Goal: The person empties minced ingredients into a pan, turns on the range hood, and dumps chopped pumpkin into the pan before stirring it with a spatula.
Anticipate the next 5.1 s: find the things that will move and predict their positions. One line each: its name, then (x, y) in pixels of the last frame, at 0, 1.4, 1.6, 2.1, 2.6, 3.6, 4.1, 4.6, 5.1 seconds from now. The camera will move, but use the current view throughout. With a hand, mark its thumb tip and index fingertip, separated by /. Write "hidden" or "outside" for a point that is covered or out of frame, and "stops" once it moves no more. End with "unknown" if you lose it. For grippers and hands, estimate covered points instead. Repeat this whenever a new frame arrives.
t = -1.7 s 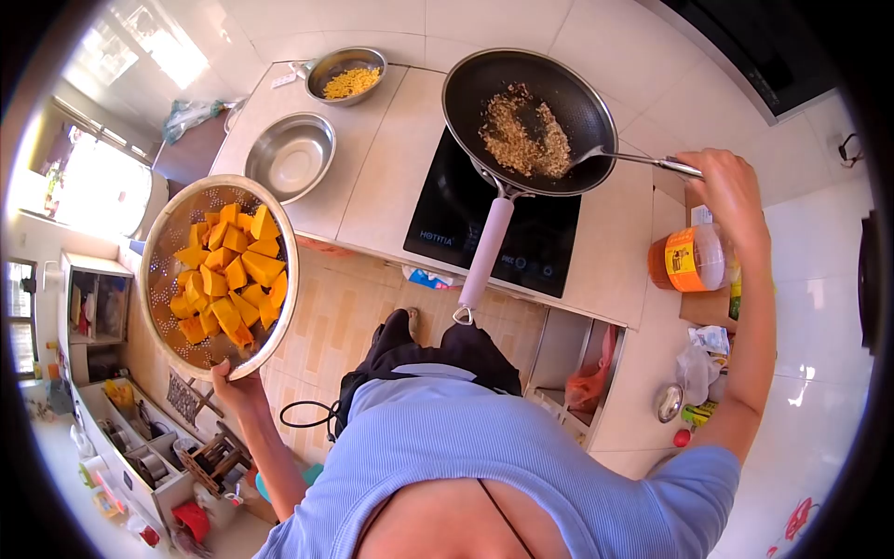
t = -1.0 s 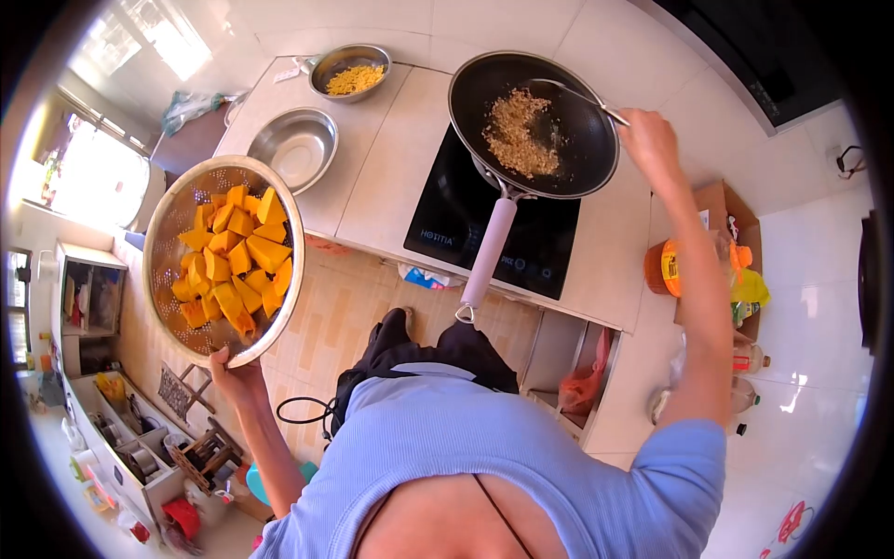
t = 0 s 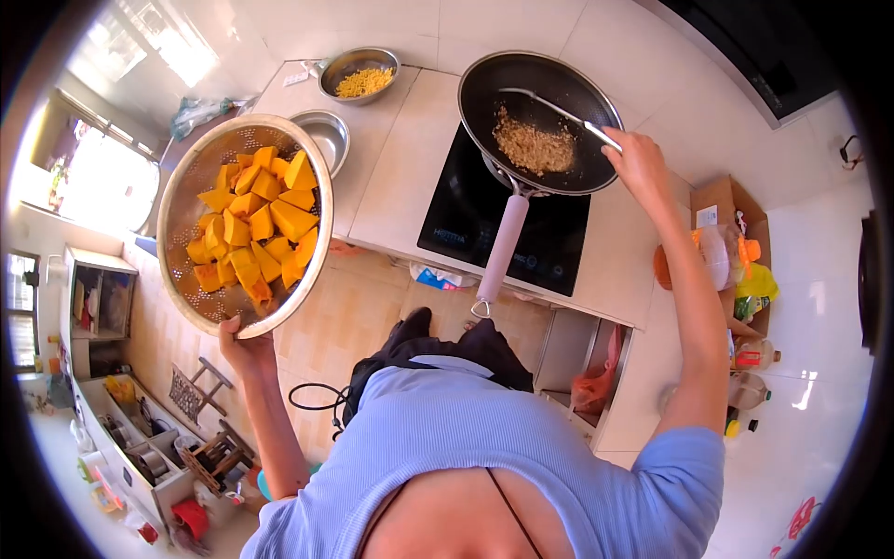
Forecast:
steel colander: (244, 225) (345, 62) (395, 36) (288, 205) (309, 325) (263, 250) (262, 247) (260, 245) (259, 240)
metal spatula: (562, 112) (609, 126) (581, 137) (588, 158) (588, 158) (599, 156) (589, 135) (616, 161) (599, 163)
chopped pumpkin chunks: (254, 226) (356, 65) (404, 42) (291, 194) (299, 315) (272, 247) (270, 247) (269, 244) (269, 239)
left hand: (234, 318)/(233, 293) (233, 165)/(254, 129) (271, 118)/(293, 93) (239, 302)/(244, 275) (287, 393)/(291, 383) (248, 345)/(249, 318) (245, 345)/(244, 315) stops
right hand: (612, 152)/(608, 129) (678, 185)/(673, 160) (649, 188)/(646, 164) (622, 211)/(625, 185) (511, 238)/(513, 213) (651, 209)/(648, 183) (640, 174)/(636, 156) (674, 191)/(668, 172) (641, 220)/(643, 194)

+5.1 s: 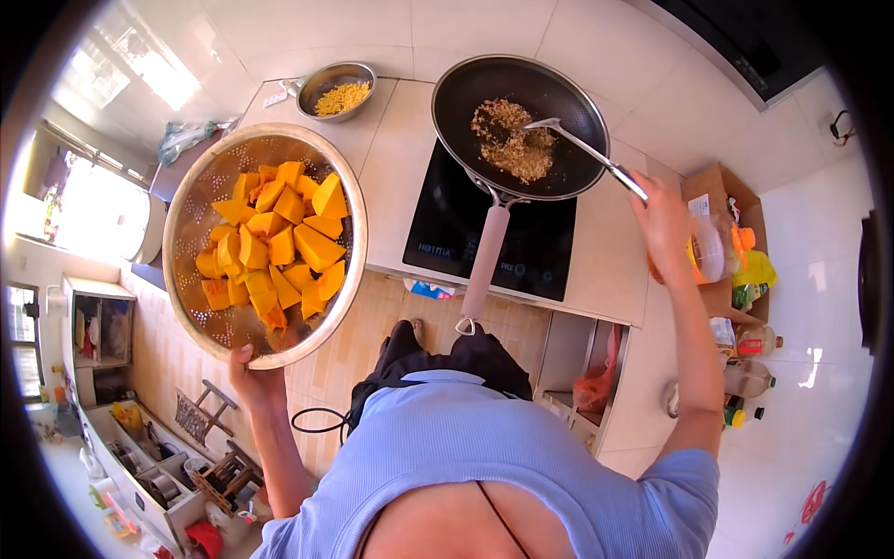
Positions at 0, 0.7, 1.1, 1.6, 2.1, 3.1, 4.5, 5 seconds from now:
steel colander: (264, 245) (270, 246) (268, 245) (270, 245) (284, 217) (334, 139) (532, 25) (628, 538)
metal spatula: (587, 150) (580, 187) (580, 187) (578, 187) (633, 188) (625, 167) (584, 238) (590, 246)
chopped pumpkin chunks: (274, 243) (279, 240) (278, 237) (281, 233) (295, 202) (337, 127) (541, 155) (541, 155)
right hand: (633, 200)/(632, 175) (481, 256)/(463, 258) (488, 266)/(468, 268) (611, 244)/(621, 218) (701, 232)/(697, 201) (660, 248)/(665, 227) (606, 291)/(641, 274) outside

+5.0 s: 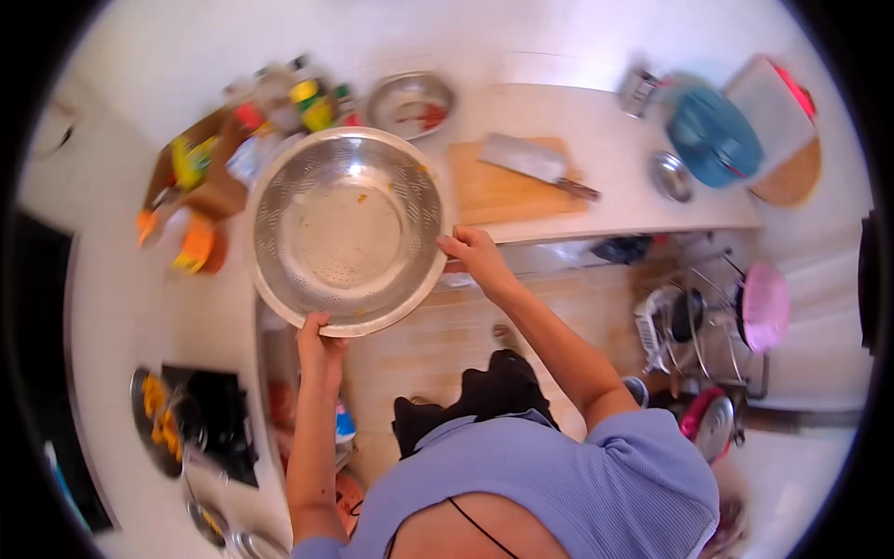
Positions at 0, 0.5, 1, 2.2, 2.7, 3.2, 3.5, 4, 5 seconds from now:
steel colander: (349, 232) (681, 160) hidden hidden hidden hidden hidden hidden hidden
metal spatula: (156, 417) (157, 411) (158, 405) (142, 372) (142, 390) (118, 407) (129, 433) (121, 410) (119, 366)
chopped pumpkin chunks: (162, 416) (162, 416) (162, 416) (166, 421) (164, 432) (170, 423) (166, 431) (152, 461) (159, 429)
left hand: (324, 314)/(327, 296) (498, 238)/(492, 234) (304, 443)/(309, 423) (186, 470)/(188, 454) (192, 476)/(187, 456) (194, 478)/(190, 461) stops
right hand: (437, 239)/(435, 248) (692, 199)/(688, 201) (409, 235)/(400, 245) (128, 355)/(133, 353) (132, 354)/(125, 359) (96, 388)/(96, 383) (101, 416)/(104, 420) (93, 394)/(93, 402) (100, 360)/(102, 351)

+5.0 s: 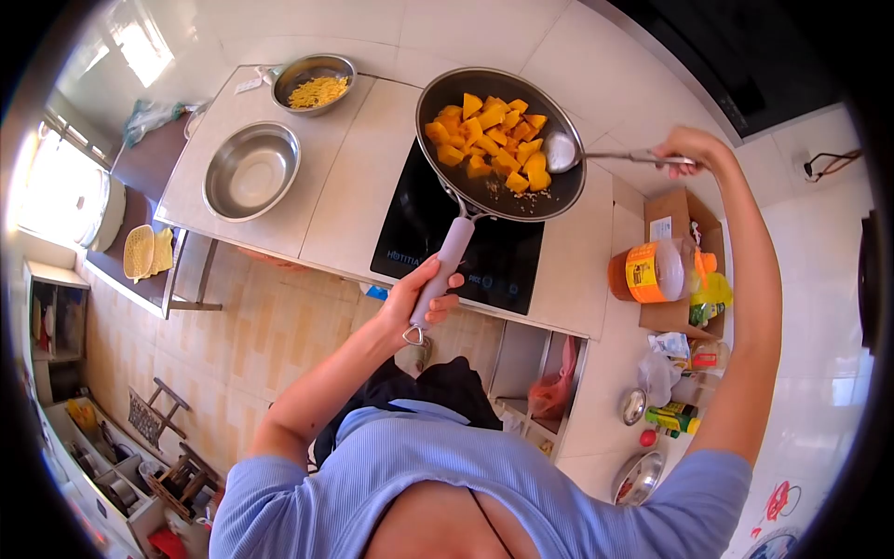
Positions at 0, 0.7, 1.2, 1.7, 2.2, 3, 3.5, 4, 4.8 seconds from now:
metal spatula: (615, 157) (564, 177) (585, 112) (516, 99) (615, 203) (540, 152) (602, 119) (526, 104) (580, 193)
black pan with lilac handle: (501, 144) (503, 148) (491, 144) (482, 154) (488, 164) (493, 164) (495, 157) (494, 159) (500, 162)
chopped pumpkin chunks: (490, 140) (485, 151) (482, 153) (477, 173) (478, 187) (485, 151) (494, 156) (491, 171) (500, 177)
left hand: (434, 258)/(455, 262) (433, 257)/(451, 265) (426, 262)/(450, 255) (427, 266)/(448, 252) (429, 265)/(452, 267) (431, 263)/(447, 277) (430, 264)/(453, 262) (429, 267)/(448, 256) (429, 261)/(445, 277)
right hand: (654, 157)/(659, 169) (622, 222)/(620, 208) (639, 118)/(646, 126) (595, 95)/(580, 84) (706, 239)/(690, 209) (603, 205)/(595, 187) (654, 147)/(655, 149) (601, 103)/(584, 92) (658, 229)/(646, 207)

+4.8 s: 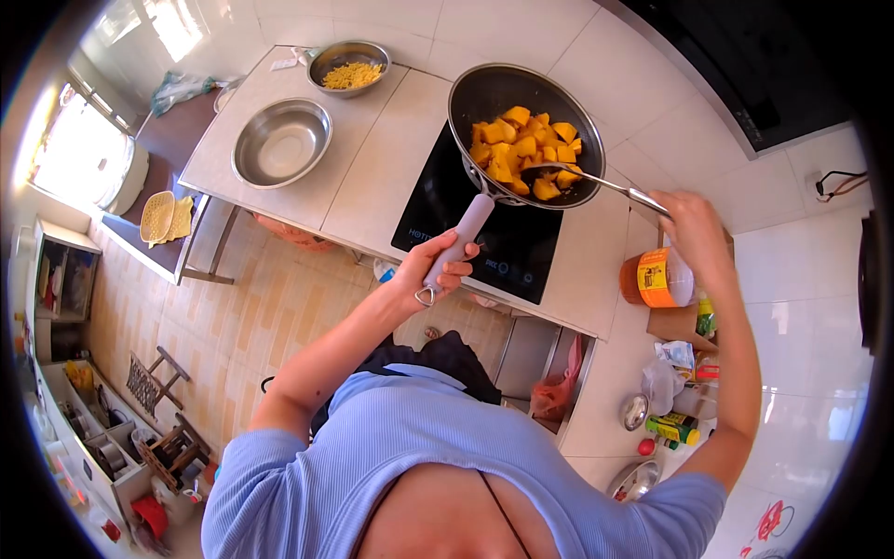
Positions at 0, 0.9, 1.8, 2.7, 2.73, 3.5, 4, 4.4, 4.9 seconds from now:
metal spatula: (598, 180) (631, 178) (630, 174) (563, 124) (568, 130) (586, 180) (626, 132) (635, 164) (590, 154)
black pan with lilac handle: (527, 136) (530, 135) (531, 133) (528, 138) (530, 138) (533, 139) (534, 138) (533, 134) (548, 135)
chopped pumpkin chunks: (525, 151) (520, 136) (512, 141) (520, 159) (524, 160) (524, 138) (525, 129) (521, 131) (515, 132)
left hand: (452, 229)/(466, 246) (451, 229)/(468, 243) (450, 229)/(469, 239) (437, 228)/(471, 229) (437, 228)/(471, 229) (446, 235)/(470, 237) (445, 233)/(469, 243) (444, 236)/(467, 233) (444, 233)/(465, 225)
right hand: (670, 216)/(659, 194) (670, 187)/(670, 198) (683, 222)/(685, 210) (645, 137)/(626, 123) (653, 143)/(633, 128) (652, 212)/(643, 196) (672, 163)/(674, 158) (671, 173)/(673, 185) (632, 190)/(632, 194)

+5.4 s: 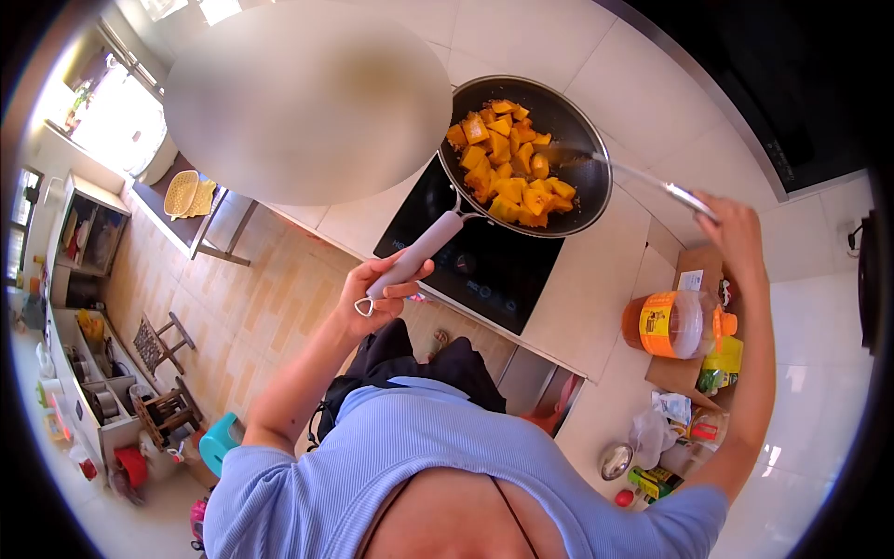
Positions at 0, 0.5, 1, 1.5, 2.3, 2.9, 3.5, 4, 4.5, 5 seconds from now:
metal spatula: (634, 173) (535, 77) (578, 133) (576, 206) (558, 163) (595, 110) (556, 138) (631, 202) (567, 145) (555, 174)
black pan with lilac handle: (524, 157) (493, 147) (492, 155) (495, 153) stops
chopped pumpkin chunks: (508, 162) (495, 161) (494, 179) (489, 165) (497, 152) (513, 163) (514, 175) (513, 172) (508, 156) (501, 166)
right hand: (701, 214)/(697, 192) (602, 66)/(597, 62) (676, 138)/(655, 121) (664, 240)/(646, 212) (629, 216)/(615, 189) (654, 128)/(656, 131) (654, 124)/(622, 120) (723, 240)/(697, 212) (621, 187)/(609, 160) (656, 220)/(628, 193)

